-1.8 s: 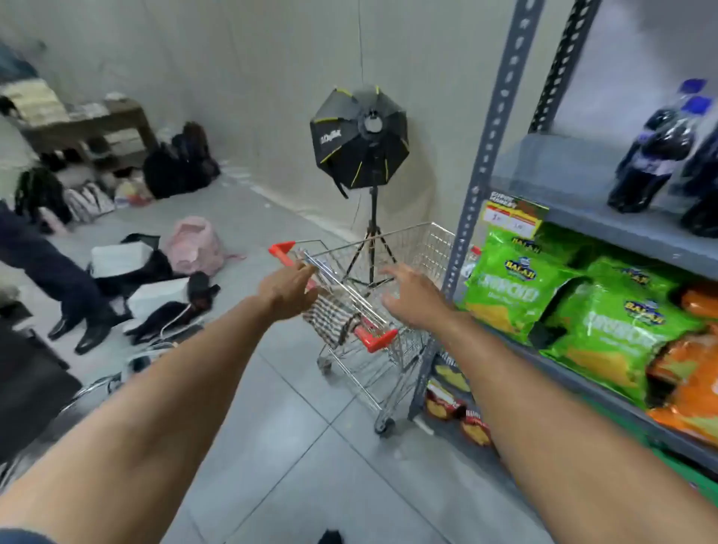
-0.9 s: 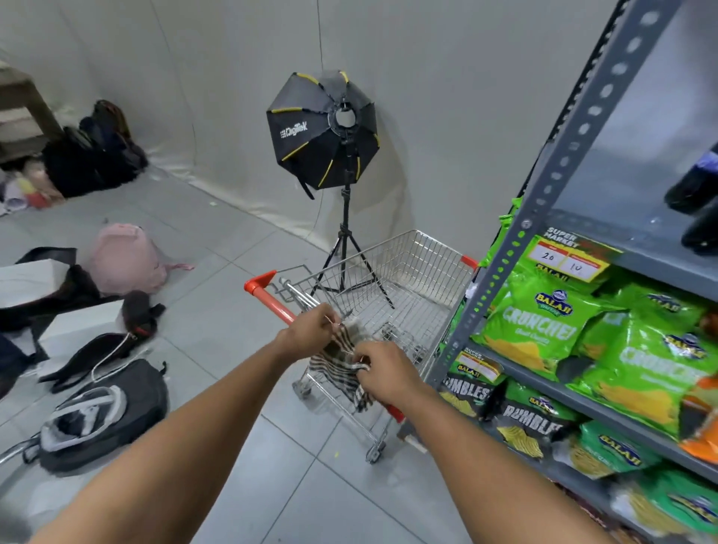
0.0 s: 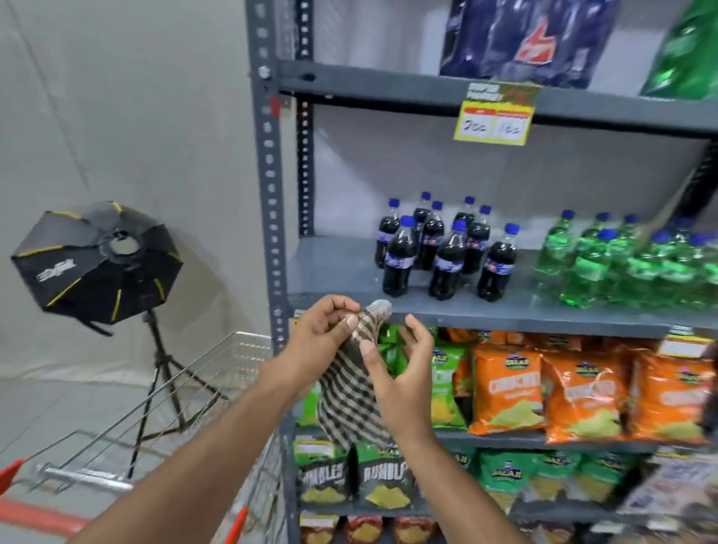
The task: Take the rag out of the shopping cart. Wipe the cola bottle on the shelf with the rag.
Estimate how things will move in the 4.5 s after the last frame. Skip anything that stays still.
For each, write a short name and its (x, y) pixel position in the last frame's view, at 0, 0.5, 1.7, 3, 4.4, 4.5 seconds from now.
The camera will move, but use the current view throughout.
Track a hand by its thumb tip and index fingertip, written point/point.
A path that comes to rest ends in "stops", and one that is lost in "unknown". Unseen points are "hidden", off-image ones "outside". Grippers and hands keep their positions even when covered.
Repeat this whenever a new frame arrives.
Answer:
checkered rag: (353, 387) (487, 357) (506, 304) (498, 341) (514, 357) (517, 341)
small cola bottle: (449, 262) (449, 262) (477, 248) (487, 255) (488, 269) (492, 269)
left hand: (353, 322)/(358, 314) (493, 296)/(490, 286) (504, 211)/(513, 214) (494, 202)/(520, 209) (501, 212)/(520, 225) (505, 216)/(528, 229)
right hand: (367, 347)/(398, 319) (492, 317)/(499, 302) (509, 251)/(507, 231) (501, 321)/(500, 295) (527, 297)/(533, 280) (533, 280)/(542, 263)

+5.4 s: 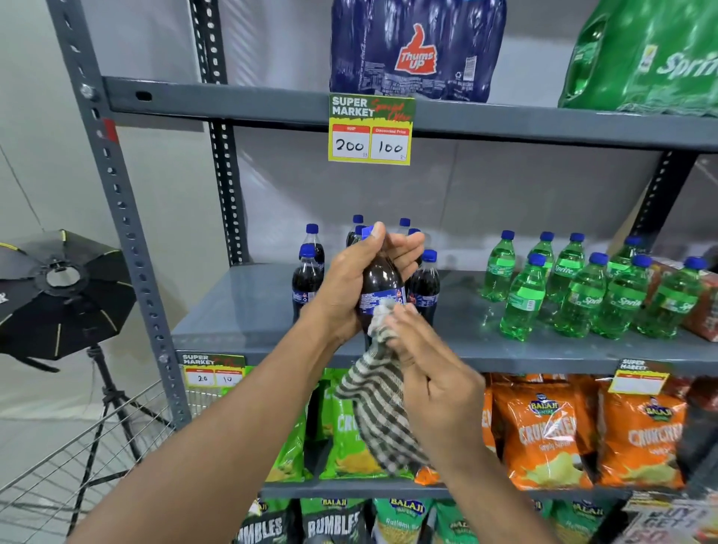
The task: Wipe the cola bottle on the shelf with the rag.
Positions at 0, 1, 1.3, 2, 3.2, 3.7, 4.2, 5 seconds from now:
checkered rag: (379, 398) (371, 414) (424, 351) (417, 411) (462, 418) (477, 421) (458, 356) (438, 397)
small cola bottle: (380, 289) (379, 299) (383, 292) (374, 295) (362, 286) stops
small cola bottle: (424, 292) (424, 292) (424, 292) (424, 292) (424, 292) (433, 297) (454, 284) (447, 297)
left hand: (380, 226)/(411, 239) (387, 226)/(420, 241) (382, 222)/(418, 236) (391, 240)/(400, 248) (441, 246)/(423, 215) (446, 259)/(434, 274) (459, 233)/(482, 241) (453, 238)/(482, 247)
right hand: (405, 343)/(398, 312) (413, 338)/(422, 308) (380, 368)/(347, 345) (443, 355)/(447, 325) (479, 373)/(486, 344) (494, 389)/(500, 359) (483, 307)/(489, 282) (451, 366)/(431, 347)

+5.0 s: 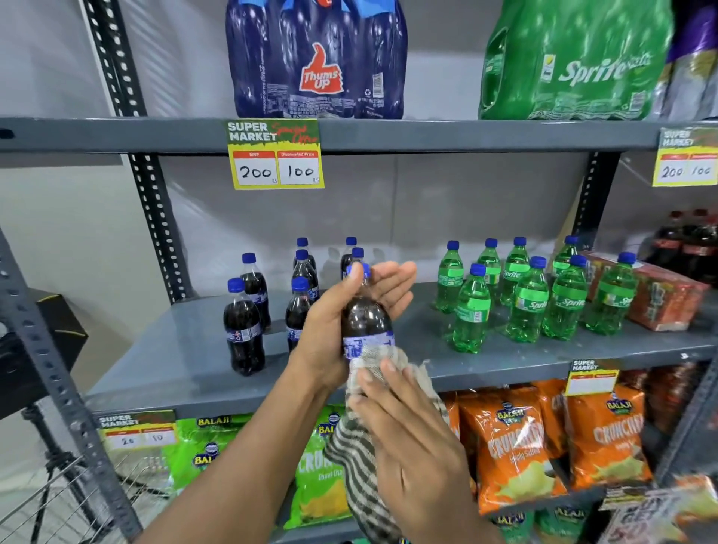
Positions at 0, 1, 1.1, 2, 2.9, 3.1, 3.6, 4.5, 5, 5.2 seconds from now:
checkered rag: (365, 443) (306, 415) (316, 411) (401, 441) (408, 396) (398, 425) (397, 449) (450, 449) (475, 456) (491, 440)
small cola bottle: (367, 329) (327, 320) (334, 317) (400, 320) (411, 308) (399, 311) (386, 307) (377, 320) (386, 319) (386, 319)
left hand: (369, 263)/(404, 268) (340, 262)/(378, 270) (346, 262)/(387, 271) (391, 255)/(428, 262) (399, 257)/(435, 264) (390, 251)/(426, 262) (377, 244)/(402, 257) (389, 275)/(388, 277) (432, 281)/(430, 253) (481, 277)/(465, 251)
right hand: (377, 406)/(357, 385) (333, 370)/(315, 338) (339, 363)/(322, 332) (438, 357)/(434, 334) (427, 355)/(403, 329) (412, 380)/(386, 361) (408, 404)/(389, 378) (458, 404)/(454, 380) (485, 419)/(482, 389) (512, 411)/(499, 392)

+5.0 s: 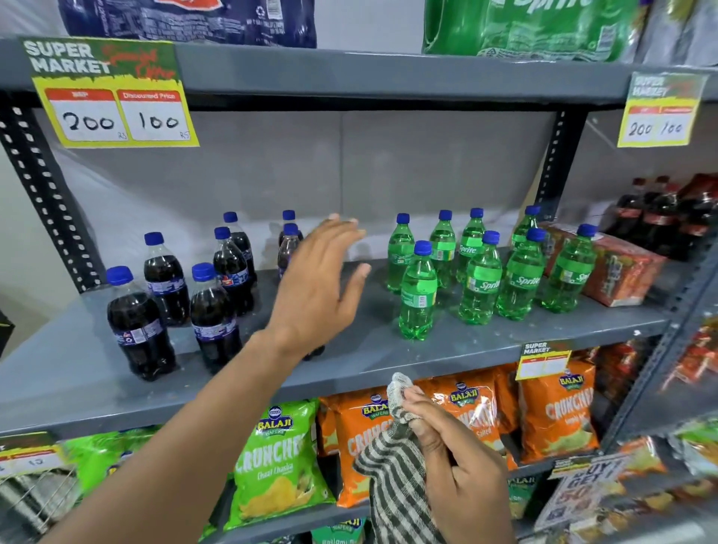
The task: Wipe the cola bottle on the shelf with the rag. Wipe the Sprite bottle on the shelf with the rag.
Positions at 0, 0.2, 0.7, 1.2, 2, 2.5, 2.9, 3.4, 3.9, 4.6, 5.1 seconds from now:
checkered rag: (398, 477) (419, 456) (488, 424) (487, 389) (455, 441) (433, 442) (436, 487) (454, 501) (455, 454) (477, 517) (513, 500)
small green Sprite bottle: (417, 292) (417, 292) (431, 300) (479, 287) (467, 314) (450, 313) (443, 337) (458, 327) (471, 334) (434, 318) (426, 294)
left hand: (363, 264)/(359, 230) (423, 258)/(407, 226) (449, 253)/(455, 258) (488, 229)/(524, 241) (473, 251)/(531, 265) (453, 254)/(513, 269) (440, 251)/(508, 266) (451, 237)/(512, 257) (471, 259)/(520, 283) (435, 245)/(460, 258) (440, 245)/(437, 250)
right hand: (416, 428)/(411, 395) (445, 419)/(432, 397) (515, 367)/(504, 336) (525, 316)/(525, 287) (479, 381)/(473, 340) (459, 373)/(452, 339) (514, 375)/(510, 344) (535, 402)/(526, 374) (474, 415)/(436, 379) (505, 457)/(492, 415) (541, 448)/(526, 416)

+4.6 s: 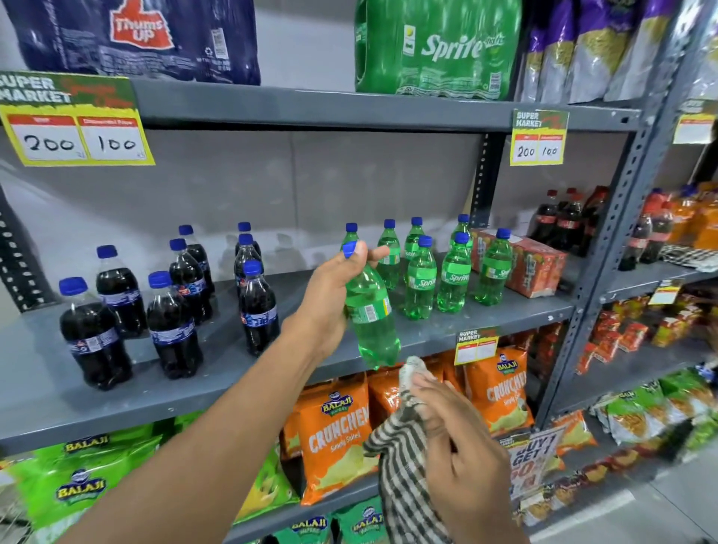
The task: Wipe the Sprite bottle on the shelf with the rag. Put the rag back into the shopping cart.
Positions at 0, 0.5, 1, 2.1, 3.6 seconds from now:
checkered rag: (406, 466) (434, 448) (435, 421) outside outside
small green Sprite bottle: (369, 307) (371, 293) (370, 284) (332, 310) hidden
left hand: (368, 246)/(389, 256) (381, 249)/(380, 254) (383, 248)/(373, 247) (201, 519)/(189, 367) outside
right hand: (428, 415)/(417, 383) (456, 405)/(443, 381) (454, 393)/(433, 378) (205, 493)/(206, 440) outside

